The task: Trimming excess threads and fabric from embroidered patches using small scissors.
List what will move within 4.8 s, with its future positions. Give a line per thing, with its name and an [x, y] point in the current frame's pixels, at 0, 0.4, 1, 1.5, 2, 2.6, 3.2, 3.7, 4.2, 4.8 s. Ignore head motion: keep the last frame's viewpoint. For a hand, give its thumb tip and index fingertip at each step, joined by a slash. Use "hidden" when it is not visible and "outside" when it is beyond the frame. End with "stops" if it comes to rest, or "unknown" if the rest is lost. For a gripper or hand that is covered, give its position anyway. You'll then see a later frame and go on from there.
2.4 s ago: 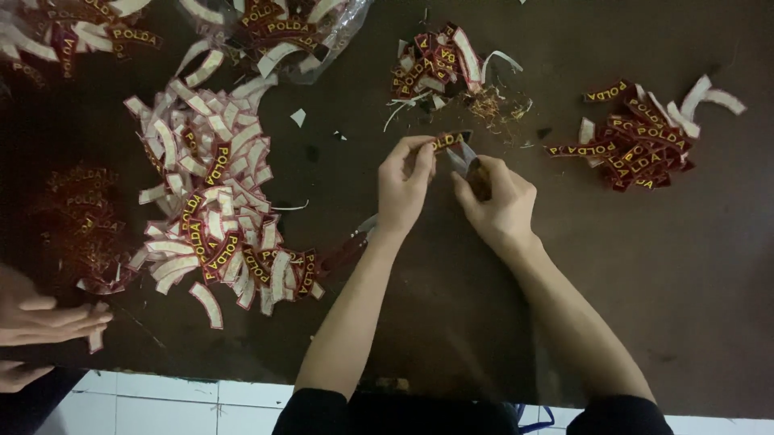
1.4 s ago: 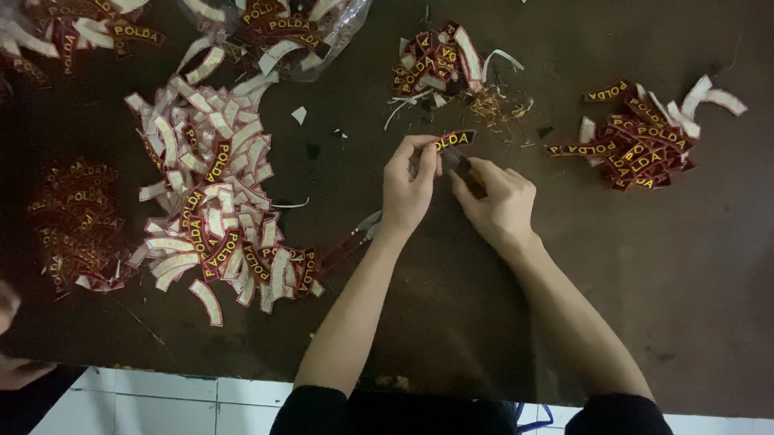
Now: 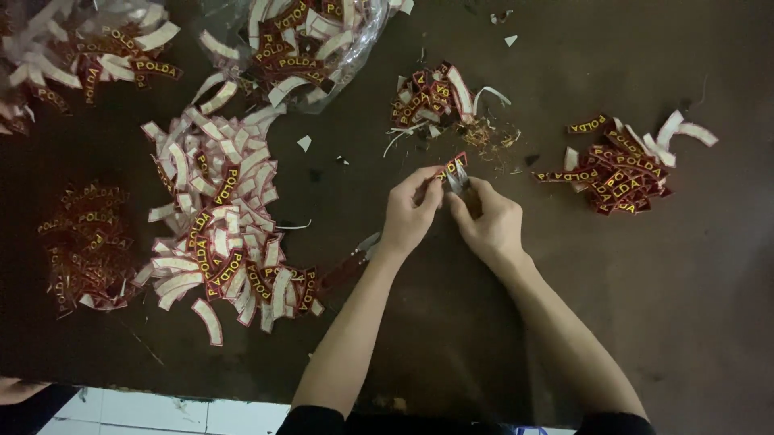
maroon POLDA patch: [447, 169] [448, 173] [442, 168] [446, 175] [449, 180] [441, 184] [442, 191] [442, 177] [441, 188] [437, 171]
small thread snips with yellowish handle: [463, 188] [463, 189] [464, 189] [483, 182] [520, 176] [486, 198] [482, 196] [496, 195] [472, 200] [482, 191]
left hand: [437, 180]/[448, 174] [439, 179]/[451, 175] [428, 174]/[445, 168] [432, 178]/[450, 176] [435, 180]/[452, 186] [448, 183]/[454, 179] [452, 192]/[457, 187] [441, 179]/[448, 176] [450, 189]/[459, 186] [432, 175]/[445, 170]
right hand: [451, 198]/[467, 181] [451, 199]/[464, 185] [454, 199]/[464, 190] [470, 190]/[482, 178] [509, 169]/[495, 172] [467, 185]/[470, 182] [468, 187]/[468, 186] [479, 185]/[476, 180] [464, 196]/[469, 191] [464, 190]/[480, 177]

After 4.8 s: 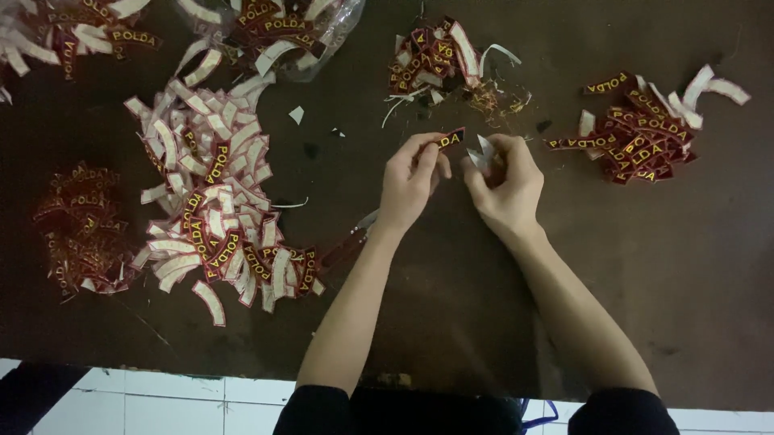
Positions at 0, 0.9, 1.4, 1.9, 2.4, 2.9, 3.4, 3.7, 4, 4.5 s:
maroon POLDA patch: [440, 143] [447, 164] [436, 141] [438, 142] [439, 141] [441, 143] [441, 144] [443, 144] [443, 144] [464, 165]
small thread snips with yellowish handle: [489, 163] [480, 172] [482, 156] [480, 161] [472, 161] [472, 167] [469, 166] [470, 166] [470, 166] [513, 149]
left hand: [434, 146]/[448, 141] [461, 164]/[463, 159] [429, 144]/[441, 142] [433, 143]/[447, 138] [436, 145]/[446, 138] [441, 148]/[449, 148] [439, 148]/[447, 146] [440, 148]/[448, 145] [439, 148]/[447, 145] [469, 164]/[475, 163]
right hand: [469, 162]/[486, 148] [474, 176]/[478, 161] [465, 160]/[487, 147] [463, 161]/[474, 152] [455, 167]/[478, 157] [456, 167]/[466, 162] [458, 169]/[469, 162] [457, 168]/[470, 162] [457, 169]/[470, 165] [496, 147]/[493, 171]

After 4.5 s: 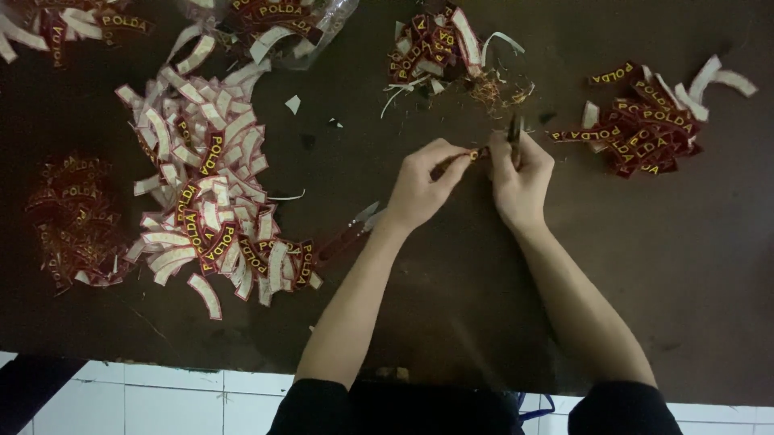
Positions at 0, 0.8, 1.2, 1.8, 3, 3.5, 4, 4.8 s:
maroon POLDA patch: [464, 157] [464, 140] [465, 140] [459, 116] [460, 129] [462, 132] [462, 130] [464, 136]
small thread snips with yellowish handle: [515, 140] [513, 141] [510, 142] [468, 160] [466, 157] [467, 159] [467, 158] [501, 149]
left hand: [470, 156]/[476, 155] [449, 141]/[454, 143] [444, 138]/[450, 141] [431, 135]/[439, 130] [435, 136]/[445, 137] [436, 138]/[444, 142] [431, 135]/[445, 139] [437, 140]/[447, 141]
right hand: [498, 138]/[494, 163] [482, 137]/[478, 139] [480, 138]/[475, 143] [458, 170]/[470, 144] [457, 163]/[472, 143] [453, 161]/[468, 143] [455, 161]/[466, 146] [481, 140]/[481, 144]

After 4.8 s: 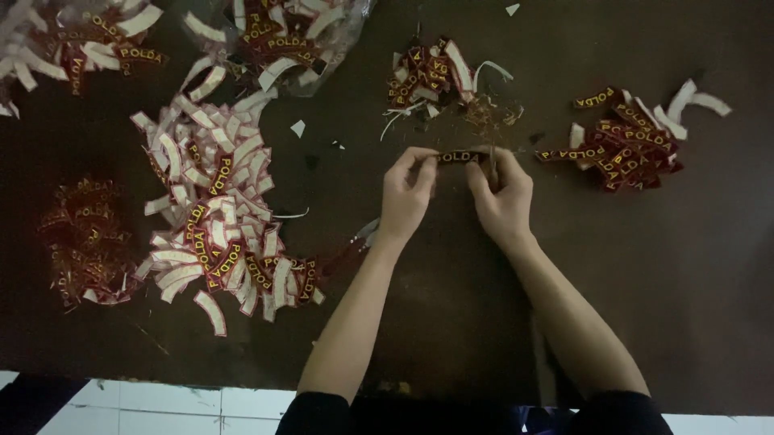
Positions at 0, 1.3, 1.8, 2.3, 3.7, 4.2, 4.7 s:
small thread snips with yellowish handle: [493, 168] [488, 179] [481, 181] [493, 177] [461, 170] stops
maroon POLDA patch: [223, 175] [189, 149] [433, 173] [444, 163] [443, 153] [440, 150] [448, 147]
left hand: [433, 160]/[442, 161] [233, 173]/[214, 161] [426, 166]/[435, 177] [428, 162]/[440, 168] [426, 156]/[433, 174] [417, 153]/[427, 168] [426, 156]/[433, 174]
right hand: [474, 160]/[474, 163] [482, 190]/[488, 181] [453, 178]/[452, 174] [466, 165]/[479, 149] [448, 181]/[468, 167] [449, 181]/[463, 164] [446, 178]/[458, 171]

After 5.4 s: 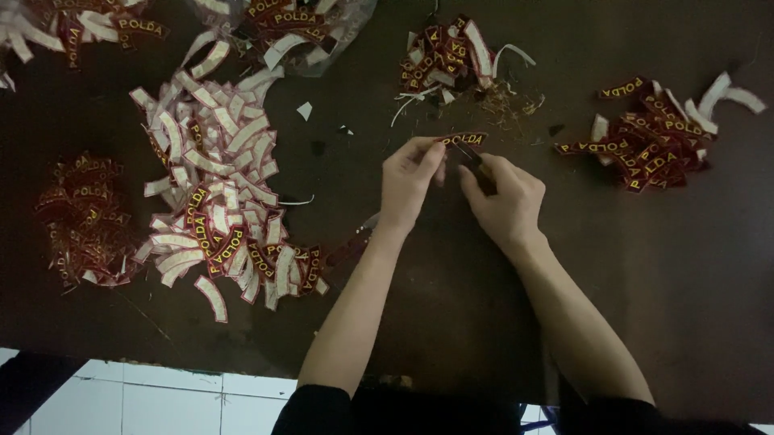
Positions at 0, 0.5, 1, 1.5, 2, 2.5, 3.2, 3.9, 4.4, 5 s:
small thread snips with yellowish handle: [476, 162] [471, 165] [471, 164] [508, 167] [479, 164] [477, 166] [473, 166] stops
left hand: [443, 145]/[450, 150] [447, 148]/[452, 151] [445, 149]/[453, 147] [461, 157]/[466, 149] [441, 144]/[452, 138] [449, 150]/[459, 149] [443, 148]/[456, 146] [439, 148]/[450, 145] stops
right hand: [462, 167]/[478, 161] [461, 168]/[472, 162] [459, 171]/[473, 161] [486, 159]/[490, 154] [466, 167]/[482, 155] [467, 168]/[476, 168] [463, 169]/[474, 172] stops

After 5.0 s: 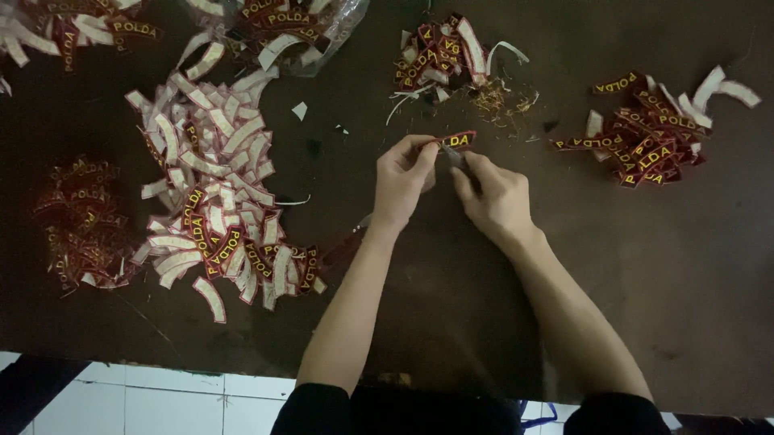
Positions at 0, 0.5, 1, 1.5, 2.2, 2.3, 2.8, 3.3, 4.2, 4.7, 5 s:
small thread snips with yellowish handle: [463, 166] [462, 164] [470, 166] [502, 161] [496, 162] [492, 163] [522, 154] [492, 152] [470, 160] stops
maroon POLDA patch: [451, 141] [444, 140] [451, 141] [452, 158] [447, 157] [445, 157] [446, 141] [445, 144] stops
left hand: [436, 146]/[444, 146] [430, 145]/[441, 151] [430, 143]/[442, 150] [453, 156]/[459, 156] [456, 154]/[465, 151] [457, 156]/[464, 152] [440, 149]/[443, 145] [440, 150]/[448, 144] [433, 145]/[441, 145] stops
right hand: [456, 171]/[463, 160] [452, 171]/[463, 157] [459, 168]/[466, 157] [473, 160]/[477, 148] [476, 157]/[478, 153] [476, 154]/[477, 155] [507, 147]/[499, 152] [473, 157]/[492, 140] [454, 168]/[472, 153] stops

